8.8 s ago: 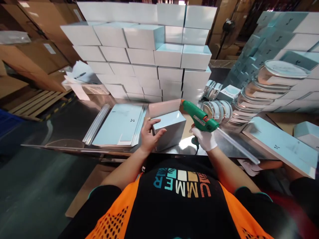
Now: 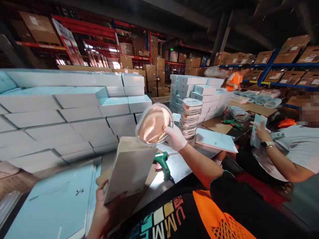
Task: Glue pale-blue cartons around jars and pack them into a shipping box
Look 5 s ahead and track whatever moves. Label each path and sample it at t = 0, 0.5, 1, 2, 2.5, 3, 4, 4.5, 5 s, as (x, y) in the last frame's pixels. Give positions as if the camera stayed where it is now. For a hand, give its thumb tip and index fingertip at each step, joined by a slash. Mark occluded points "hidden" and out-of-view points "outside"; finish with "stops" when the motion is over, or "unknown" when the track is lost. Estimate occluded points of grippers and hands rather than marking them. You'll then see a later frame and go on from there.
green hot glue gun: (162, 161) (162, 161) (162, 161) (155, 161) hidden hidden (153, 158) stops
pale-blue carton: (131, 167) (131, 169) (111, 174) (121, 171) (126, 169) (128, 167) (133, 172) (128, 111) (112, 95)
pale-blue carton: hidden hidden hidden hidden hidden hidden (42, 209) (53, 207) (68, 182)
round clear-lidded jar: (154, 124) (128, 160) (116, 172) hidden hidden hidden hidden hidden hidden
left hand: (124, 191)/(108, 179) (128, 188)/(114, 181) (112, 190)/(104, 184) unknown
right hand: (160, 128)/(157, 119) (142, 164)/(139, 147) (127, 186)/(128, 155) (160, 172)/(159, 155) unknown

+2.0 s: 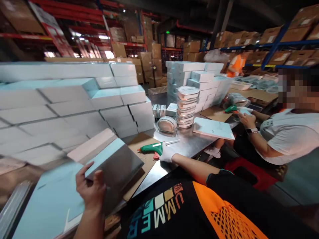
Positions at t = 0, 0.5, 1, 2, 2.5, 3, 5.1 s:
pale-blue carton: (118, 158) (122, 156) (125, 155) (130, 159) (121, 101) (102, 84) (102, 84)
pale-blue carton: hidden hidden hidden (46, 191) (63, 190) (71, 169) (118, 160)

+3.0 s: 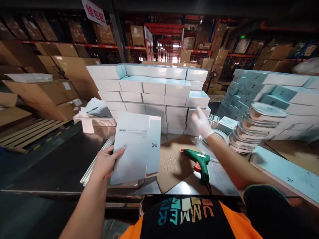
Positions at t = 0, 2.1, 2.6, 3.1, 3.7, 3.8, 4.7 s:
green hot glue gun: (198, 161) hidden (198, 154) (210, 158) (224, 162) stops
pale-blue carton: (137, 147) (172, 162) (182, 161) (182, 162) (185, 169) (183, 170) (192, 161)
round clear-lidded jar: (221, 139) (221, 139) (221, 139) (221, 139) (221, 139) (221, 139) (206, 155)
left hand: (127, 147)/(123, 146) (161, 156)/(155, 146) (182, 160)/(173, 150) (173, 153)/(165, 144) (173, 158)/(170, 153) (178, 168)/(178, 150) (177, 174)/(165, 159)

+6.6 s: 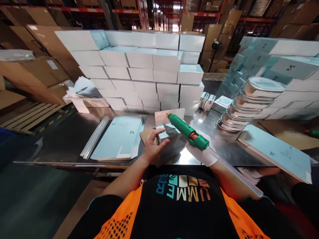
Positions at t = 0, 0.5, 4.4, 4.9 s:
green hot glue gun: (188, 132) hidden (206, 119) (191, 125)
pale-blue carton: (169, 136) (166, 136) (196, 62) (196, 62)
pale-blue carton: (119, 137) (119, 137) (161, 133) (170, 131)
left hand: (168, 139)/(163, 131) (158, 133)/(156, 128) (158, 130)/(150, 121) (169, 133)/(162, 123)

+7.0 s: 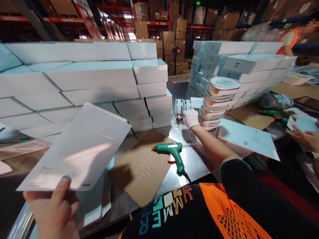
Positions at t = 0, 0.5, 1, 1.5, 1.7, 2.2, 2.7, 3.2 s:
pale-blue carton: hidden (87, 151) (104, 150) (138, 153) (147, 156) (150, 167) (134, 177) (135, 170)
round clear-lidded jar: (183, 110) (182, 108) (182, 118) (174, 127) (176, 139) (154, 156) (133, 172) hidden
right hand: (184, 113)/(183, 114) (178, 111)/(182, 105) (184, 125)/(189, 112) (187, 134)/(175, 119) (186, 146)/(174, 141) (132, 157)/(112, 154) (145, 177)/(142, 161) (166, 155)/(170, 147)

